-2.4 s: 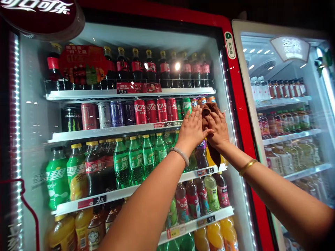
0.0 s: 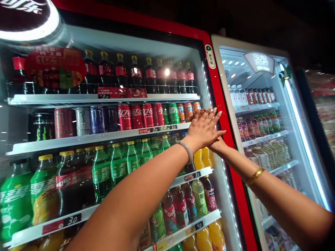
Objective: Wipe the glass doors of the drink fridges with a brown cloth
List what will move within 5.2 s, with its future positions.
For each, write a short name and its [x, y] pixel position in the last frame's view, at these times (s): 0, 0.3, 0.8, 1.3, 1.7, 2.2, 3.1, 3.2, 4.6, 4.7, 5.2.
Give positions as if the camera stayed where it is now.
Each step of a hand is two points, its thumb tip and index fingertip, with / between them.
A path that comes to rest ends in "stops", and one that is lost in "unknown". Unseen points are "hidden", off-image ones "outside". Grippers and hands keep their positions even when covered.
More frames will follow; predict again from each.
brown cloth: [206, 116] [210, 131] [199, 114] [199, 122] [199, 129] [200, 121] [197, 119] [189, 113] [186, 119] [185, 121] [181, 117]
left hand: [221, 133]/[218, 114] [210, 135]/[214, 121] [208, 125]/[209, 122] [217, 127]/[216, 115] [199, 123]/[203, 114] [200, 127]/[203, 121] [203, 127]/[208, 119] [196, 123]/[202, 115] [198, 130]/[202, 119] [198, 132]/[202, 121] [194, 124]/[197, 116]

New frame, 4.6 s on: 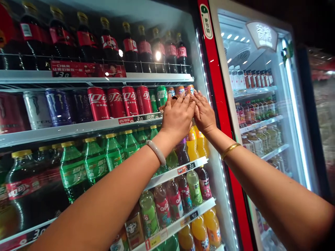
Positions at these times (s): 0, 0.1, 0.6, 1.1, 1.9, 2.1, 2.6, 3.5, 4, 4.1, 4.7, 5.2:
brown cloth: [175, 103] [174, 106] [169, 100] [166, 97] [163, 122] [152, 108] [147, 104] [130, 108] [117, 110] [139, 130] [143, 123] [117, 127]
left hand: [190, 116]/[195, 102] [191, 118]/[195, 104] [186, 108]/[189, 98] [179, 108]/[184, 97] [179, 132]/[185, 121] [170, 120]/[175, 108] [160, 120]/[164, 108] [151, 121]/[154, 108] [137, 124]/[139, 109] [153, 134]/[158, 123] [149, 134]/[152, 120] [106, 134]/[107, 106]
right hand: [194, 106]/[189, 95] [194, 106]/[188, 95] [193, 107]/[188, 95] [190, 109]/[189, 96] [183, 115]/[177, 102] [183, 115]/[177, 102] [184, 116]/[177, 102] [160, 123]/[159, 104] [160, 126]/[160, 107] [162, 126]/[160, 107] [148, 136]/[144, 113] [117, 129]/[121, 110]

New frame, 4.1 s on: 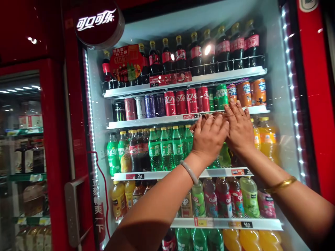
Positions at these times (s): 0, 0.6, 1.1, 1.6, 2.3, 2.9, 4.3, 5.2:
brown cloth: [203, 123] [211, 118] [191, 119] [189, 117] [166, 139] [156, 150] [100, 161] [106, 173]
left hand: [216, 128]/[221, 118] [214, 128]/[217, 116] [189, 123]/[189, 104] [168, 129]/[160, 110] [162, 148]/[152, 121] [136, 149]/[134, 125] [88, 160]/[92, 138] [90, 186]/[92, 166]
right hand: [223, 122]/[225, 104] [216, 129]/[216, 110] [189, 121]/[192, 106] [185, 120]/[183, 111] [163, 142]/[159, 136] [153, 147]/[150, 142] [94, 158]/[94, 153] [99, 180]/[97, 172]

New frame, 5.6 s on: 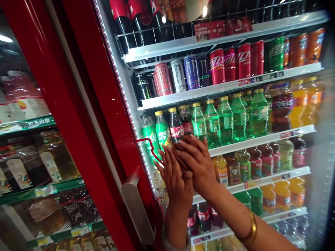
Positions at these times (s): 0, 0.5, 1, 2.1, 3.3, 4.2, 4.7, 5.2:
brown cloth: [184, 152] [201, 151] [229, 146] [264, 136] outside outside outside [326, 182]
left hand: [190, 173]/[170, 150] [208, 167]/[187, 145] [227, 163]/[209, 141] [276, 155]/[250, 135] outside/[321, 131] outside/[331, 151] outside/[322, 161] [309, 190]/[297, 168]
right hand: [185, 162]/[180, 153] [205, 159]/[199, 151] [231, 149]/[227, 145] [265, 149]/[271, 134] [334, 139]/outside outside [330, 176]/outside [320, 186]/[322, 173]

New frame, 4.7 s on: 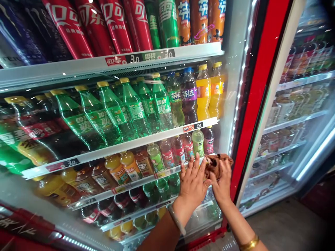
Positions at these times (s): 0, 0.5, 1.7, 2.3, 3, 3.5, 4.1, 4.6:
brown cloth: [217, 166] [207, 174] [176, 171] [150, 180] [137, 204] [116, 213] [90, 208] [81, 224]
left hand: [208, 178]/[203, 158] [191, 183]/[184, 166] [160, 189]/[154, 174] [135, 195]/[128, 183] [115, 207]/[105, 198] [99, 217]/[93, 204] [73, 230]/[69, 214] [73, 241]/[69, 225]
right hand: [212, 169]/[220, 157] [203, 177]/[207, 166] [170, 180]/[175, 169] [150, 191]/[147, 183] [138, 208]/[134, 199] [117, 218]/[111, 207] [87, 221]/[80, 211] [81, 235]/[68, 230]

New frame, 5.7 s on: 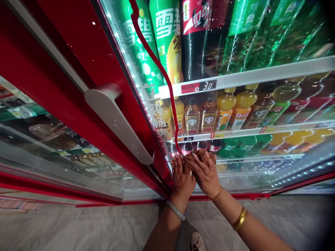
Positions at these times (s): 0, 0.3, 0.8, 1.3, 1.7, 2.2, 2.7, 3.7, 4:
brown cloth: [195, 162] [214, 157] [234, 151] [245, 153] [260, 150] [262, 152] [269, 158] [260, 166] [273, 159]
left hand: [189, 170]/[185, 157] [205, 170]/[198, 155] [211, 163]/[212, 152] [224, 163]/[228, 154] [234, 164]/[236, 153] [247, 160]/[249, 150] [252, 165]/[256, 154] [263, 174]/[256, 154] [267, 174]/[258, 156]
right hand: [197, 168]/[190, 163] [210, 165]/[207, 158] [227, 161]/[228, 155] [236, 162]/[238, 157] [252, 159]/[258, 153] [263, 160]/[266, 154] [262, 161]/[266, 158] [261, 170]/[256, 167] [266, 164]/[272, 159]

